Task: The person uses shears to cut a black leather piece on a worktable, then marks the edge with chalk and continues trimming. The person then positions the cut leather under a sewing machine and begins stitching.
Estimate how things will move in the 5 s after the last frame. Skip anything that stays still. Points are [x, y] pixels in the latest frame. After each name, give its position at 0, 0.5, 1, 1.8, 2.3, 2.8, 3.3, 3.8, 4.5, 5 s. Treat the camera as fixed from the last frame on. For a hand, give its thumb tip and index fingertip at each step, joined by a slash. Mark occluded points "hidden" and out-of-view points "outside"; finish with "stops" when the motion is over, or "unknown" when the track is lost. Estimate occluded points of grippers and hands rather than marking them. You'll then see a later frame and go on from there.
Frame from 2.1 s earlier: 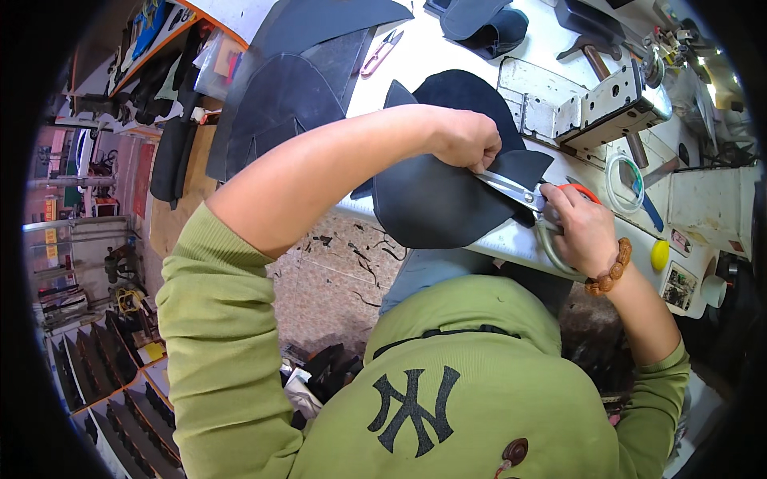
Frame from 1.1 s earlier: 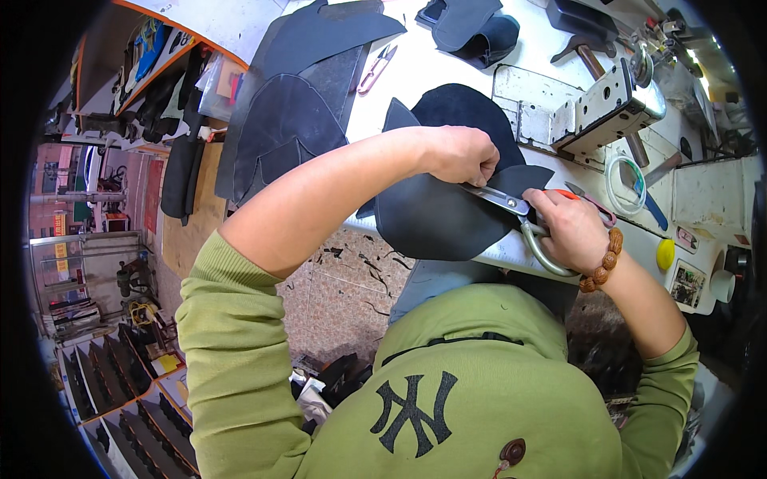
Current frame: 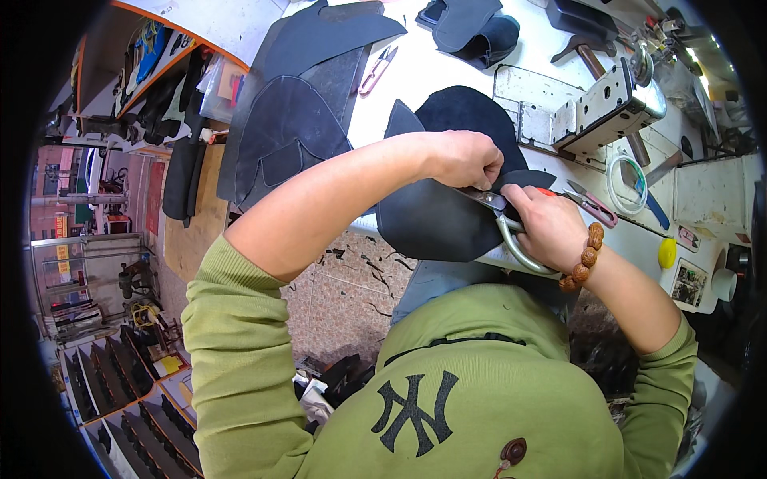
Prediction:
large shears with red and grey handles: [501, 205] [498, 205] [527, 214] [614, 244] [630, 231] [533, 213] [550, 208] [532, 211] [531, 213] [539, 228]
black leather shoe upper with lining: [451, 192] [450, 193] [455, 186] [461, 184] [461, 155] [452, 160] [452, 160] [452, 160] [452, 160] [454, 170]
left hand: [481, 189]/[480, 184] [483, 188]/[481, 184] [406, 140]/[396, 143] [411, 218]/[424, 203] [401, 177]/[392, 167] [380, 192]/[373, 190] [444, 227]/[452, 196] [437, 232]/[436, 186] [432, 232]/[418, 188] [408, 220]/[415, 202]
right hand: [525, 231]/[517, 203] [522, 230]/[515, 206] [551, 243]/[538, 203] [606, 266]/[622, 234] [622, 252]/[640, 221] [556, 232]/[543, 199] [562, 238]/[560, 197] [542, 243]/[541, 199] [540, 243]/[540, 202] [541, 273]/[541, 229]

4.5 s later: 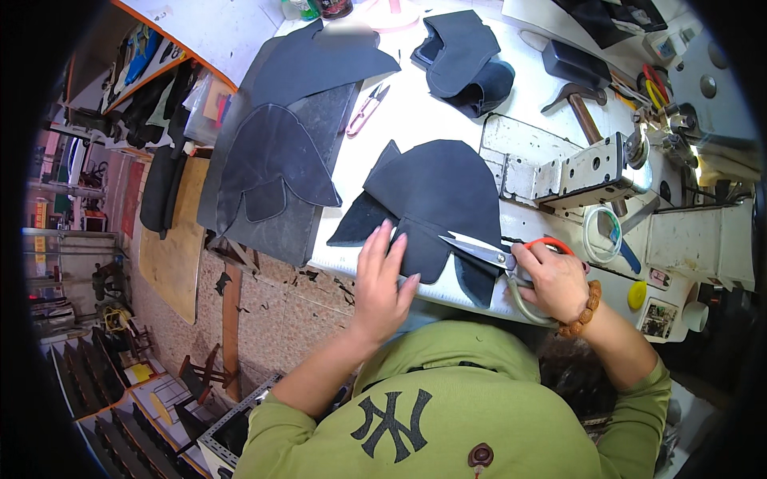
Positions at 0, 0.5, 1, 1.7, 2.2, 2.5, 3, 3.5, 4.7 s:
large shears with red and grey handles: [507, 261] [515, 282] [544, 270] [539, 270] [537, 277] [536, 274] [532, 270] [536, 268] [531, 262]
left hand: [411, 277]/[400, 236] [389, 268]/[395, 248] [412, 232]/[432, 217] [404, 256]/[419, 220] [399, 260]/[415, 226] [409, 264]/[423, 231] unknown
right hand: [514, 289]/[516, 252] [513, 324]/[516, 281] [532, 316]/[549, 264] [524, 317]/[539, 257] [526, 324]/[538, 269] [521, 321]/[535, 262] [517, 319]/[531, 257] [517, 318]/[537, 255] [515, 307]/[533, 250]

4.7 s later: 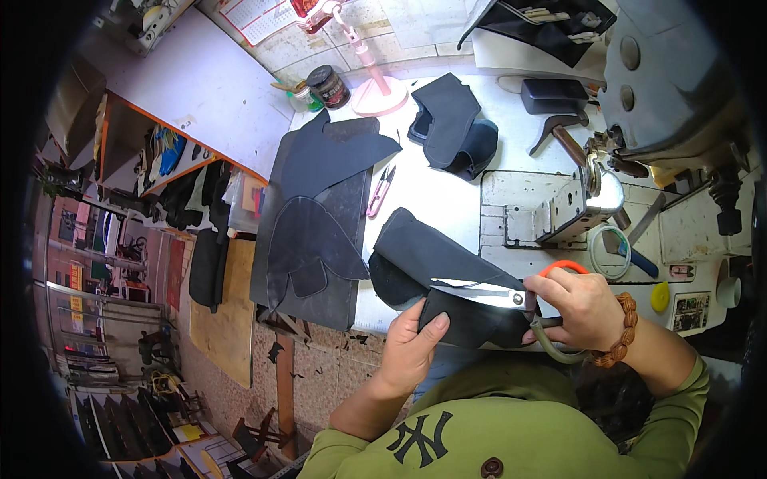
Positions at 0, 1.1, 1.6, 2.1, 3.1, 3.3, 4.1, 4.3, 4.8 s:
large shears with red and grey handles: [524, 299] [632, 235] stops
black leather shoe upper with lining: [443, 275] [465, 273] [461, 271] [464, 287] [279, 118] [295, 158] [285, 158] stops
black leather shoe upper with stitched tongue: [309, 243] [309, 243] [309, 243] [309, 243] [309, 243] [309, 243] [335, 240] [317, 252] [432, 258]
dark grey leather lining piece: [327, 156] [327, 156] [327, 156] [327, 156] [327, 156] [327, 156] [352, 146] [345, 146] [320, 145]
left hand: [442, 319]/[450, 293] [428, 270]/[422, 268] [410, 333]/[391, 303] [453, 262]/[440, 259] [259, 147]/[260, 145] [290, 198]/[270, 187] [349, 172]/[349, 161] [338, 171]/[338, 166] [303, 132]/[302, 131]
right hand: [524, 339]/[529, 288] [634, 256]/[644, 223] [581, 282]/[577, 264] [498, 282]/[505, 226] [396, 254]/[406, 238] [371, 260]/[379, 235] [351, 261]/[366, 257] [341, 253]/[352, 251] [414, 351]/[405, 317]

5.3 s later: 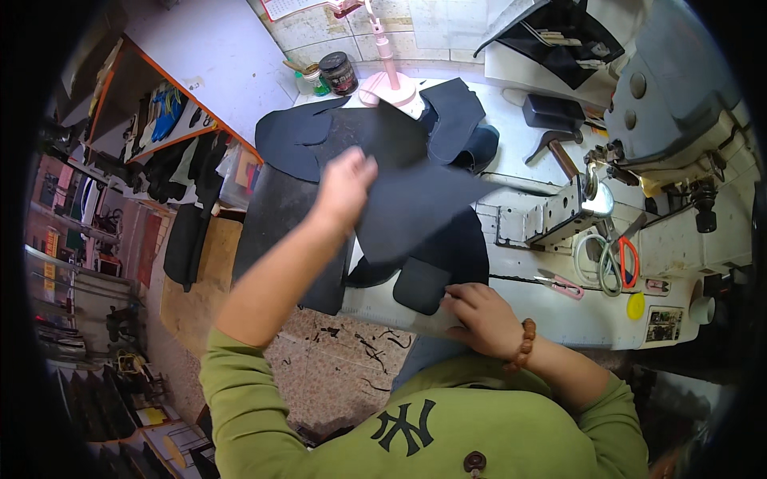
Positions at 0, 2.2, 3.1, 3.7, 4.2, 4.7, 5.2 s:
large shears with red and grey handles: [614, 249] [614, 249] [614, 249] [552, 337] [518, 336] [500, 341] [500, 341]
black leather shoe upper with stitched tongue: [439, 261] [459, 309] [466, 298] stops
dark grey leather lining piece: [410, 198] [460, 256] [464, 250] [464, 250] [464, 250] [468, 259] [469, 259]
left hand: [373, 166]/[366, 178] [405, 266]/[396, 248] [462, 300]/[462, 254] [455, 285]/[469, 259] [435, 242]/[441, 219] [479, 228]/[485, 218] [482, 227]/[485, 220]
right hand: [454, 330]/[446, 305] [507, 295]/[507, 286] [618, 274]/[628, 242] [537, 364]/[545, 337] [511, 355]/[515, 347] [491, 357]/[499, 359] [490, 360]/[497, 357]

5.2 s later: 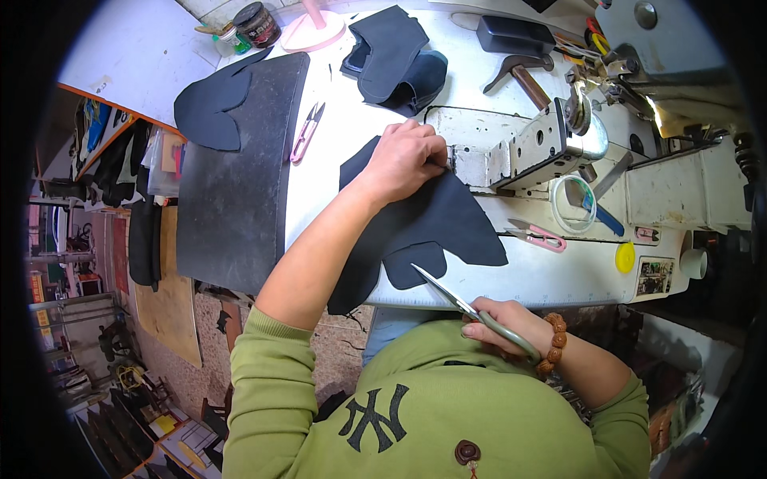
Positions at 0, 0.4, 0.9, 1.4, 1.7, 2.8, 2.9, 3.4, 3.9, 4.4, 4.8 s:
large shears with red and grey handles: [470, 310] [469, 310] [479, 298] [480, 302] [477, 298] [475, 293] [475, 293] [443, 309] [432, 310] [430, 313] [480, 318]
black leather shoe upper with stitched tongue: [415, 265] [415, 265] [415, 265] [415, 265] [415, 265] [415, 265] [415, 265] [415, 265] [415, 265] [415, 265] [380, 290]
dark grey leather lining piece: [422, 213] [420, 210] [412, 204] [412, 204] [412, 204] [412, 204] [412, 204] [412, 204] [412, 204] [412, 204] [413, 234]
left hand: [437, 172]/[438, 164] [436, 160]/[442, 150] [415, 230]/[409, 185] [420, 231]/[416, 186] unknown
right hand: [461, 331]/[470, 323] [460, 331]/[469, 321] [479, 317]/[478, 319] [477, 317]/[475, 316] [472, 313]/[471, 312] [465, 306]/[469, 304] [468, 307]/[470, 306] [438, 329]/[449, 310] [421, 323]/[436, 311] [419, 325]/[432, 313] [487, 334]/[484, 326]

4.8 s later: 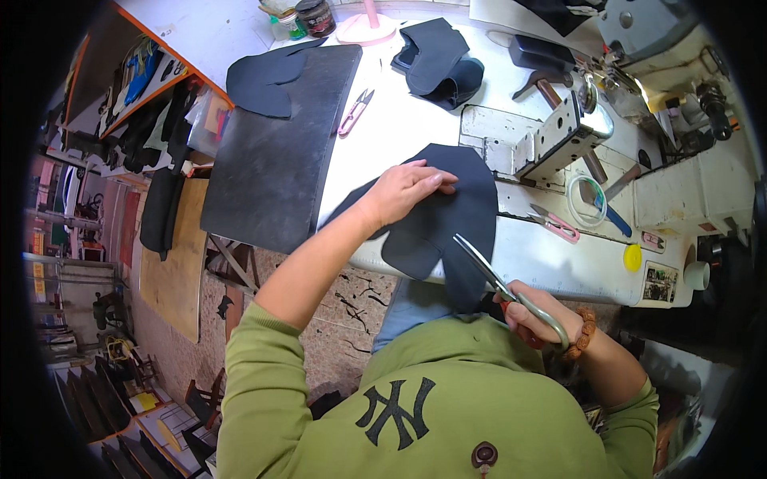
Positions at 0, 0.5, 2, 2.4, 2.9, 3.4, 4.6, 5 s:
large shears with red and grey handles: [502, 287] [479, 285] [458, 270] [453, 263] [454, 265] [445, 244] [434, 229] [480, 253]
black leather shoe upper with stitched tongue: [411, 251] [398, 235] [386, 214] [385, 214] [385, 214] [384, 214] [383, 214] [391, 222]
dark grey leather lining piece: [443, 210] [429, 193] [433, 189] stops
left hand: [442, 178]/[452, 178] [392, 200]/[392, 190] [415, 236]/[412, 231] [414, 235]/[411, 233] [415, 236]/[411, 233] [415, 236]/[411, 232] [414, 235]/[410, 234] [330, 260]/[329, 256]
right hand: [507, 306]/[501, 307] [487, 289]/[477, 303] [459, 281]/[454, 292] [451, 272]/[459, 291] [449, 274]/[454, 288] [439, 257]/[459, 275] [431, 237]/[453, 259] [473, 281]/[481, 269]

